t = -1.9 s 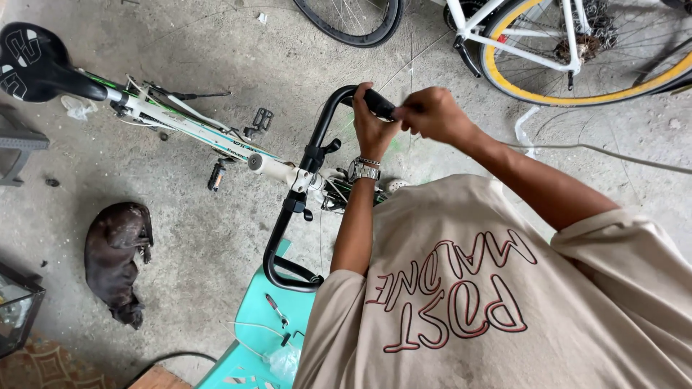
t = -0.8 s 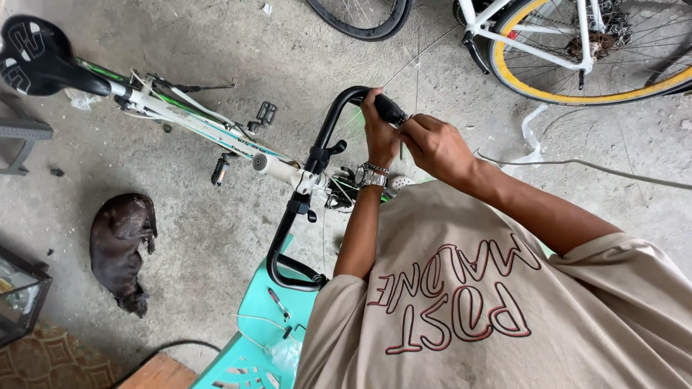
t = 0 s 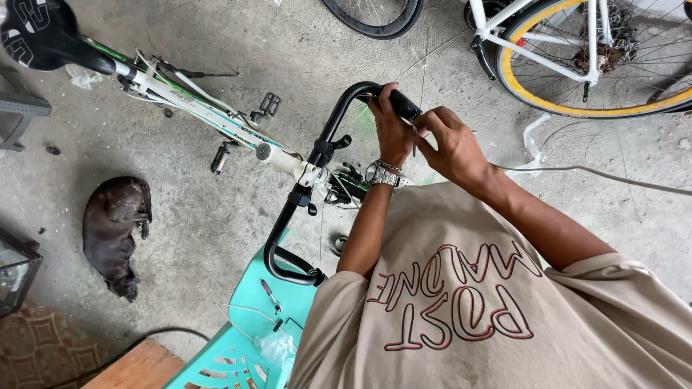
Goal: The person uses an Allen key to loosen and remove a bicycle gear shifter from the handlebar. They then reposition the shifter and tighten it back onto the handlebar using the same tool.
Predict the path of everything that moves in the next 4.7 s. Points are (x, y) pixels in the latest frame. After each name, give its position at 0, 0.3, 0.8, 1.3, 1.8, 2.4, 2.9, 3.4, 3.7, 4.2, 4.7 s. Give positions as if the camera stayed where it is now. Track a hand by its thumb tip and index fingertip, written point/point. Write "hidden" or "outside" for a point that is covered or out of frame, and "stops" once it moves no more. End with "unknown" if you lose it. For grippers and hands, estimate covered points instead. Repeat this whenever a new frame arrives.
black gear shifter lever: (403, 106) (403, 103) (403, 104) (402, 105) (406, 97) (429, 91) (436, 95) (467, 107) (465, 104) (442, 98) (435, 95)
silver Allen key: (414, 140) (419, 125) (420, 122) (423, 119) hidden hidden hidden hidden hidden hidden hidden
left hand: (430, 117)/(394, 84) (428, 120)/(395, 84) (430, 119)/(394, 81) (424, 116)/(393, 82) (430, 119)/(387, 76) (385, 97)/(377, 94) (387, 97)/(382, 84) (388, 96)/(381, 89) (387, 95)/(380, 90) (394, 108)/(393, 100) (403, 112)/(388, 105)
right hand: (416, 136)/(418, 127) (418, 129)/(419, 119) (422, 124)/(419, 120) (426, 120)/(423, 113) (411, 108)/(413, 83) (439, 86)/(435, 85) (449, 90)/(447, 95) (486, 99)/(474, 102) (485, 93)/(478, 100) (458, 89)/(445, 87) (448, 86)/(433, 83)

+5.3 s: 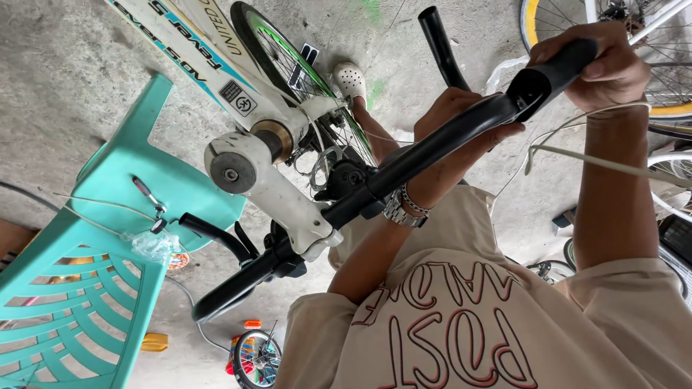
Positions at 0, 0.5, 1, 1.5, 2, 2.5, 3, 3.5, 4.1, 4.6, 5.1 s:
black gear shifter lever: (546, 82) (551, 80) (557, 83) (560, 99) (552, 113) (554, 108) (547, 95) (553, 95) (560, 88) (560, 86) (562, 82)
silver Allen key: hidden hidden hidden hidden hidden hidden (616, 132) (623, 165) (645, 147) (659, 98) (622, 158)
left hand: (520, 129)/(496, 108) (517, 124)/(500, 100) (513, 129)/(499, 96) (506, 126)/(499, 86) (564, 160)/(504, 85) (555, 133)/(496, 79) (556, 126)/(492, 72) (559, 124)/(494, 74) (568, 119)/(500, 67) (567, 120)/(505, 63) (564, 118)/(508, 64)
right hand: (592, 76)/(546, 55) (595, 81)/(553, 52) (592, 93)/(568, 53) (585, 110)/(579, 72) (571, 136)/(582, 97) (574, 143)/(585, 98) (638, 133)/(662, 116) (639, 126)/(669, 128) (657, 133)/(649, 134) (664, 89)/outside (665, 142)/(676, 147)

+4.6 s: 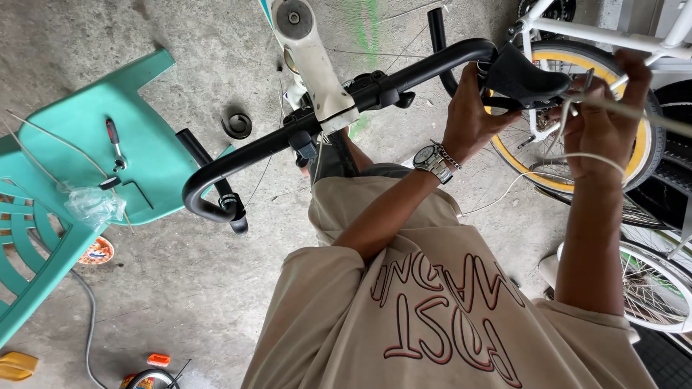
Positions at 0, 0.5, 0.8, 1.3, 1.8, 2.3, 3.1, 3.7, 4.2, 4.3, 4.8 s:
silver Allen key: (585, 86) (562, 122) (558, 128) (599, 81) (562, 107) (567, 110) (598, 85) (557, 116) (543, 147) (538, 143) (589, 91)
right hand: (588, 81)/(618, 58) (589, 108)/(596, 112) (556, 136)/(571, 114) (588, 80)/(579, 96) (575, 98)/(564, 111) (560, 117)/(567, 103) (583, 86)/(573, 121) (544, 121)/(530, 134) (542, 139)/(550, 140) (544, 150)/(553, 125) (601, 66)/(575, 122)

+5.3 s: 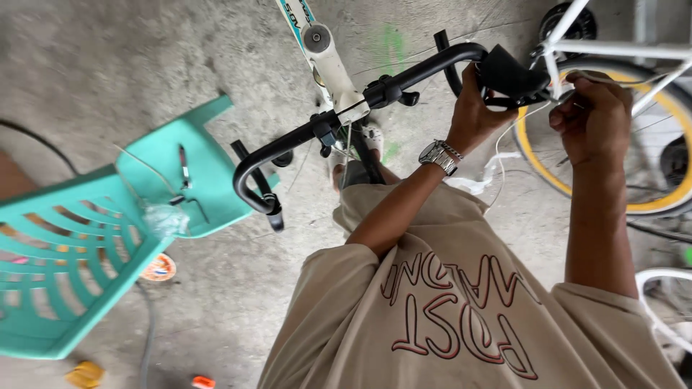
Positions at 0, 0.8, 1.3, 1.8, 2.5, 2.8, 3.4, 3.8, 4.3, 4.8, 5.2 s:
black gear shifter lever: (508, 73) (495, 72) (504, 68) (522, 66) (495, 78) (488, 83) (496, 76) (503, 75) (501, 80) (483, 84) (479, 84)
silver Allen key: (562, 97) (543, 105) (540, 105) (565, 86) (535, 118) (538, 123) (536, 119) (553, 99) (571, 82) (559, 106) (551, 111)
left hand: (516, 108)/(489, 67) (524, 110)/(485, 61) (524, 114)/(474, 58) (548, 94)/(525, 48) (512, 104)/(506, 60) (504, 107)/(502, 64) (511, 103)/(505, 61) (522, 101)/(511, 56) (521, 105)/(506, 62) (496, 115)/(493, 68) (488, 113)/(489, 66)
right hand: (577, 84)/(572, 82) (550, 112)/(528, 137) (550, 115)/(540, 116) (574, 93)/(551, 108) (547, 122)/(527, 136) (538, 133)/(524, 145) (532, 139)/(527, 140) (565, 106)/(556, 104) (597, 60)/(590, 43) (554, 113)/(563, 86) (535, 124)/(553, 99)

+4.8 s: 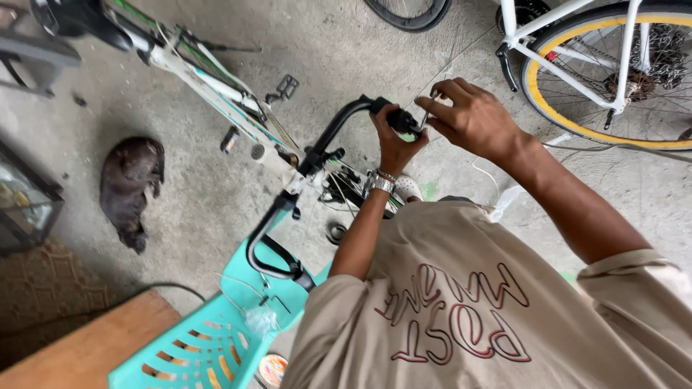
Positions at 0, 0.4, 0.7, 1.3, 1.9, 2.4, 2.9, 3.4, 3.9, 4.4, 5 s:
silver Allen key: (428, 111) (425, 117) (420, 119) (416, 124) (425, 112) (424, 118) (417, 132) (416, 134) (417, 135) stops
left hand: (426, 132)/(395, 106) (424, 133)/(397, 104) (426, 134)/(399, 106) (391, 94)/(385, 100) (396, 132)/(372, 114) (420, 120)/(376, 107) (423, 125)/(374, 106) (428, 134)/(372, 113) (429, 143)/(402, 109) stops
right hand: (431, 117)/(417, 99) (420, 131)/(421, 109) (416, 130)/(417, 107) (406, 136)/(411, 92) (435, 136)/(439, 78) (428, 134)/(427, 89) (424, 139)/(409, 119) (420, 143)/(414, 127) (411, 144)/(420, 124) (413, 144)/(427, 130) (417, 138)/(430, 135)

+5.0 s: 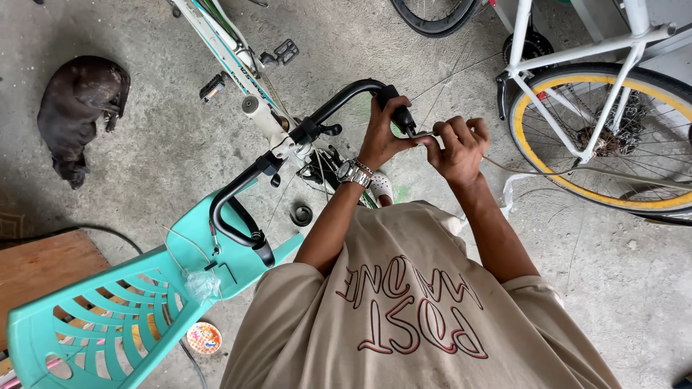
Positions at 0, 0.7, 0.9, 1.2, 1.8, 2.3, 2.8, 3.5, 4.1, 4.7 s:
silver Allen key: (426, 134) (435, 127) (425, 117) (388, 131) (379, 154) (366, 155) (365, 150) (364, 146) (375, 131) (381, 146)
left hand: (427, 142)/(407, 103) (420, 134)/(408, 102) (414, 134)/(406, 104) (413, 133)/(406, 105) (414, 149)/(403, 112) (412, 147)/(403, 114) (410, 144)/(403, 105) (403, 129)/(404, 107) (402, 133)/(400, 112) (394, 159)/(387, 142)
right hand: (421, 133)/(434, 134) (417, 127)/(420, 129) (414, 134)/(419, 124) (410, 146)/(398, 130) (389, 161)/(373, 141) (367, 162)/(376, 139) (384, 153)/(381, 150) (384, 151)/(386, 147) (376, 139)/(385, 142) (414, 104)/(411, 90)

